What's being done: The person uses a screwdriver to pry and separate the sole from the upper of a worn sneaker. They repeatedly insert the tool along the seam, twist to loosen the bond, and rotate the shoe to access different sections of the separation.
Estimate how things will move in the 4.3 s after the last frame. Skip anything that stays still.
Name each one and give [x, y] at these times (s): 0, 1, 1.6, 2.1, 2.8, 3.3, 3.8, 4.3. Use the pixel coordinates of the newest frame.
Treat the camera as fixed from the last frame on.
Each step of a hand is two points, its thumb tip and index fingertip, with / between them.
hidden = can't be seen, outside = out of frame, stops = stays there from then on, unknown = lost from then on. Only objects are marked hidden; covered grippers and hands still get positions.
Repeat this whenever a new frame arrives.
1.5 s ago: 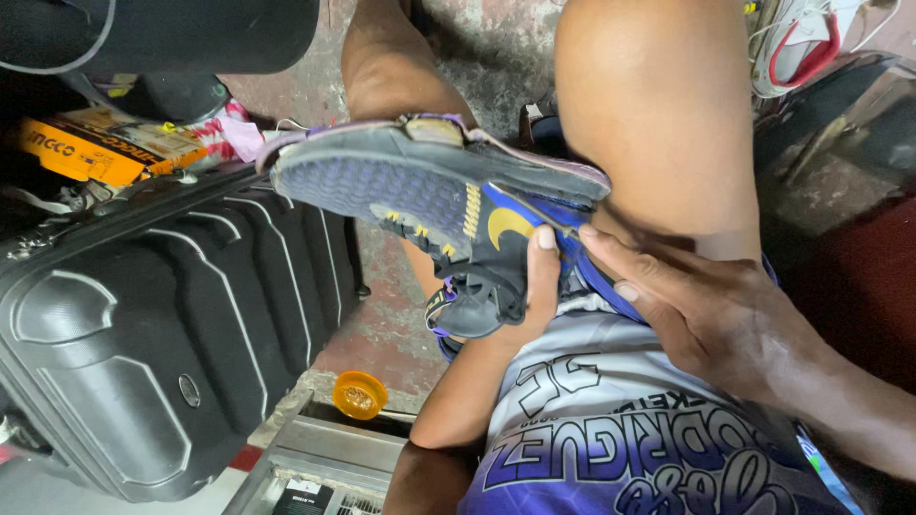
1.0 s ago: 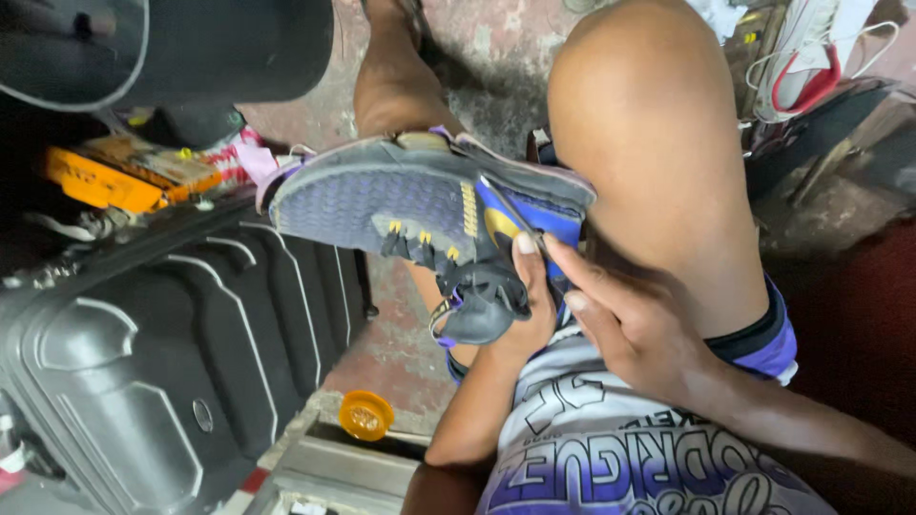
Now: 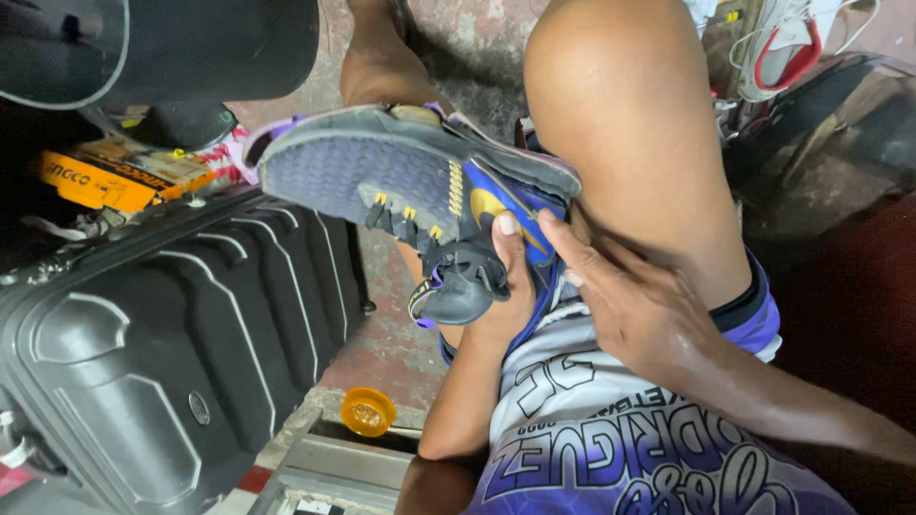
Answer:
gray and blue sneaker with yellow swoosh: [426, 192] [377, 220] [434, 106] [452, 126] [477, 118] [475, 126] [473, 137] [480, 130]
screwdriver with yellow and black handle: [532, 215] [574, 273] [553, 109] [506, 110] [527, 167] [514, 153] stops
left hand: [509, 222]/[519, 206] [438, 253]/[412, 215] [455, 116]/[453, 104] [488, 129]/[478, 136] [495, 131]/[438, 116] [499, 140]/[437, 120] [494, 150]/[440, 124] [501, 142]/[443, 119]
right hand: [581, 285]/[552, 213] [604, 308]/[570, 249] [567, 159]/[549, 104] [514, 131]/[513, 109] [528, 178]/[531, 169] [517, 160]/[517, 144] [513, 167]/[511, 148] [513, 168]/[514, 151]

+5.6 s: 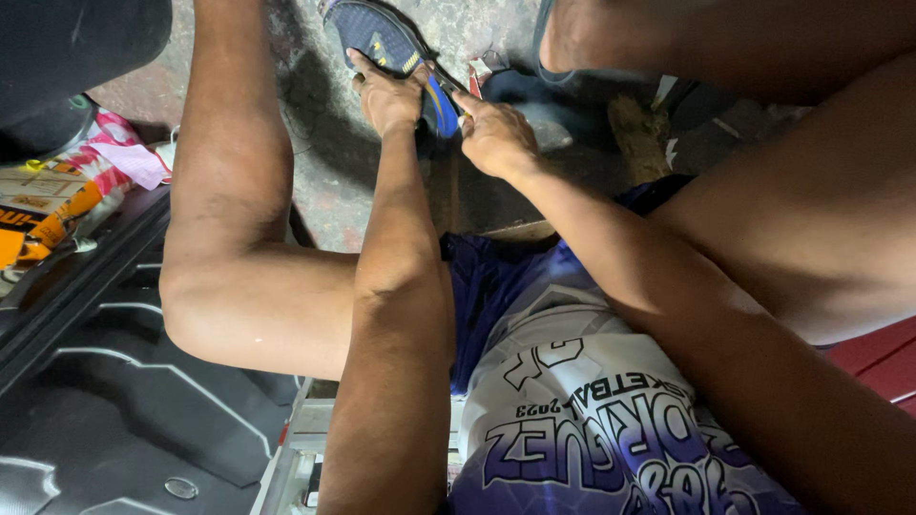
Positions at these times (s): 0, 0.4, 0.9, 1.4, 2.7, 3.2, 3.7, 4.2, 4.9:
screwdriver with yellow and black handle: [451, 90] [448, 88] [448, 92] [448, 88] [450, 79] [454, 112] [464, 58] [470, 57] [459, 91]
right hand: [467, 120]/[458, 90] [459, 112]/[451, 88] [457, 125]/[451, 93] [459, 113]/[453, 75] [470, 105]/[450, 68] [444, 78]/[436, 78] [473, 75]/[454, 57] [475, 73]/[460, 44] [480, 143]/[465, 95]

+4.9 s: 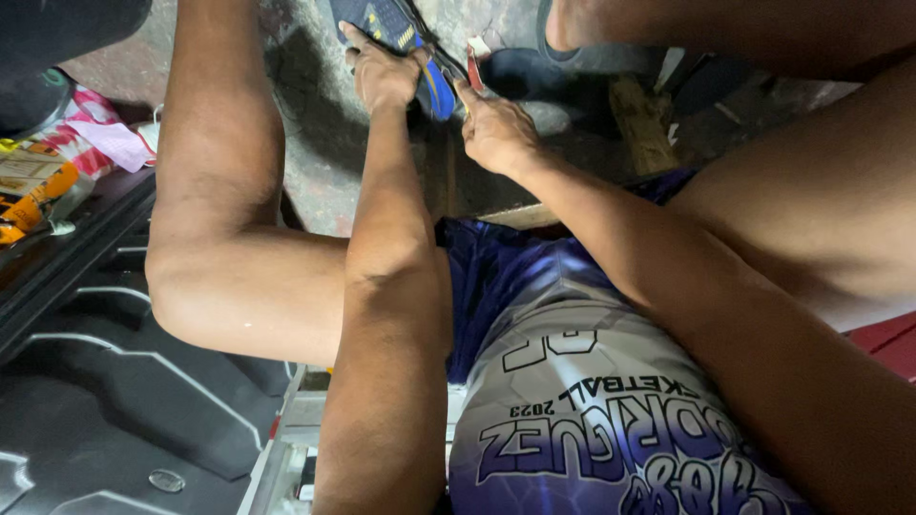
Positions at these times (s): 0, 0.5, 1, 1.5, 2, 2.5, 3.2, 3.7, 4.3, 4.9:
right hand: [475, 129]/[461, 80] [473, 119]/[456, 75] [453, 89]/[447, 57] [478, 102]/[458, 60] [453, 64]/[443, 56] [470, 103]/[460, 70] [448, 67]/[442, 51] [474, 94]/[465, 59] [467, 86]/[460, 56] [448, 79]/[439, 66]

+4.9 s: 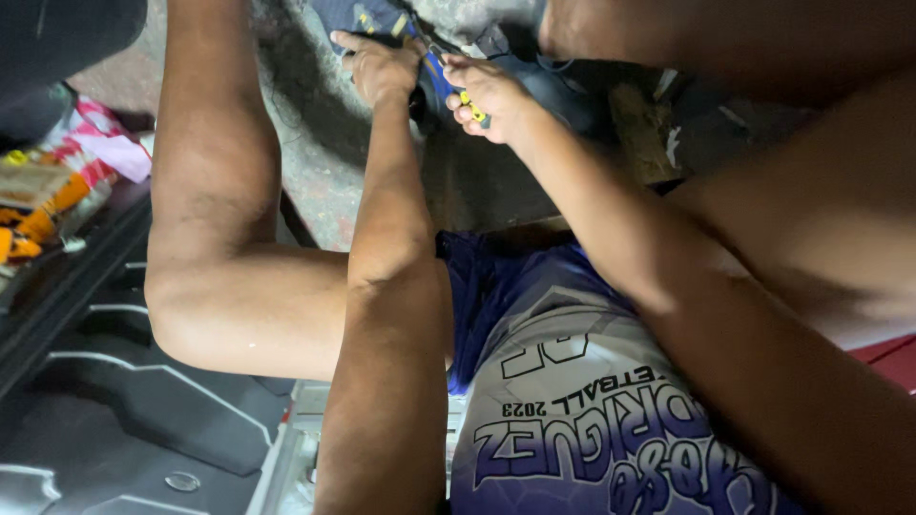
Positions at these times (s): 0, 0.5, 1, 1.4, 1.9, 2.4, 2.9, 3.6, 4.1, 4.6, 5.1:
screwdriver with yellow and black handle: [457, 87] [450, 72] [445, 63] [445, 63] [447, 61] [442, 62] [441, 52] [453, 75] [452, 61] [446, 53] [450, 64]
right hand: [445, 74]/[436, 60] [461, 99]/[445, 62] [461, 100]/[443, 56] [451, 83]/[444, 48] [463, 96]/[449, 57] [462, 105]/[446, 59] [458, 89]/[445, 52] [468, 103]/[452, 63] [472, 99]/[449, 61] [442, 71]/[435, 36] [466, 96]/[447, 56]

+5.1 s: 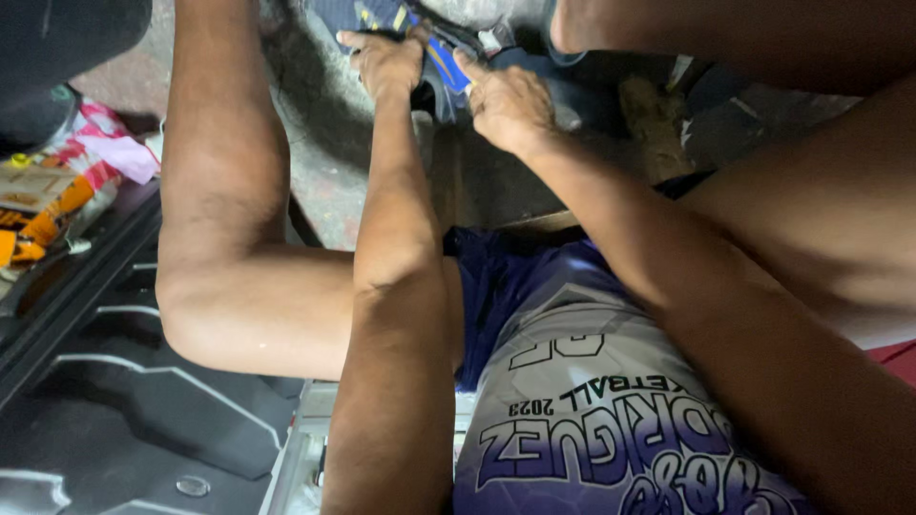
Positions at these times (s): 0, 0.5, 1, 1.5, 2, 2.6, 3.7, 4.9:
gray and blue sneaker with yellow swoosh: [399, 21] [406, 26] [409, 32] [410, 25] [407, 20] [400, 27] [404, 6] [303, 346]
screwdriver with yellow and black handle: [459, 60] [462, 57] [461, 55] [462, 57] [451, 40] [448, 42] [461, 30] hidden
left hand: [426, 26]/[328, 40] [427, 28]/[332, 42] [422, 29]/[331, 34] [428, 31]/[336, 41] [428, 30]/[340, 41] [426, 29]/[335, 43] [439, 14]/[339, 29] [339, 454]/[281, 436]
right hand: [475, 92]/[456, 53] [475, 93]/[456, 49] [457, 61]/[440, 18] [470, 81]/[449, 42] [464, 71]/[451, 33] [467, 71]/[446, 32] [461, 44]/outside [370, 313]/[344, 224]

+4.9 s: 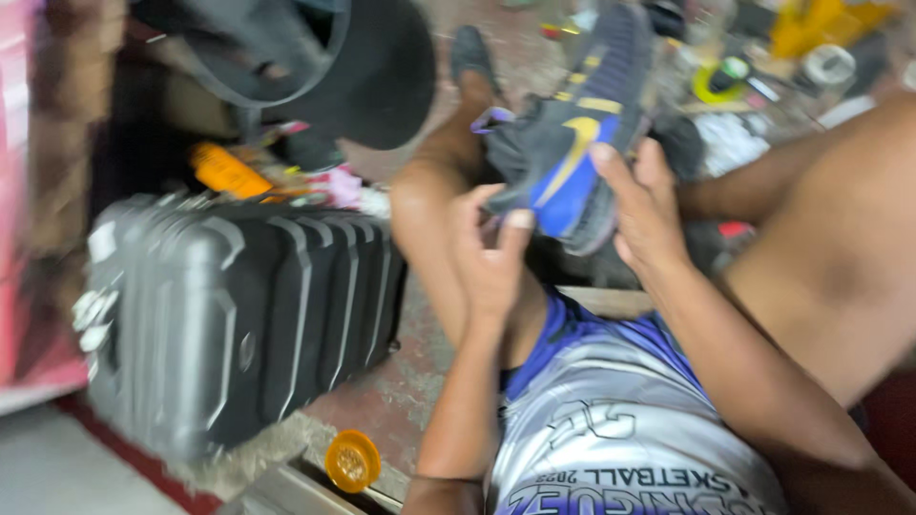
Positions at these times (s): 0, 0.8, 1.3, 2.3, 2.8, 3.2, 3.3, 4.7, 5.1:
gray and blue sneaker with yellow swoosh: [575, 143] [618, 189] [572, 195] [583, 196] [606, 175] [608, 197] [592, 194] [529, 225] [527, 216]
screwdriver with yellow and black handle: hidden hidden [690, 179] [745, 201] [773, 123] [704, 99] [678, 113] [581, 161] [632, 270]
left hand: [522, 215]/[500, 195] [580, 274]/[555, 221] [553, 257]/[519, 210] [542, 262]/[502, 232] [622, 274]/[580, 201] [573, 200]/[572, 171] [563, 196]/[561, 165] [510, 224]/[512, 221] [521, 221]/[526, 218]
right hand: [598, 154]/[603, 133] [665, 183]/[639, 160] [686, 191]/[661, 193] [673, 209]/[734, 202] [687, 164]/[773, 123] [601, 189]/[706, 91] [586, 187]/[675, 105] [581, 188]/[591, 169] [640, 301]/[633, 249]

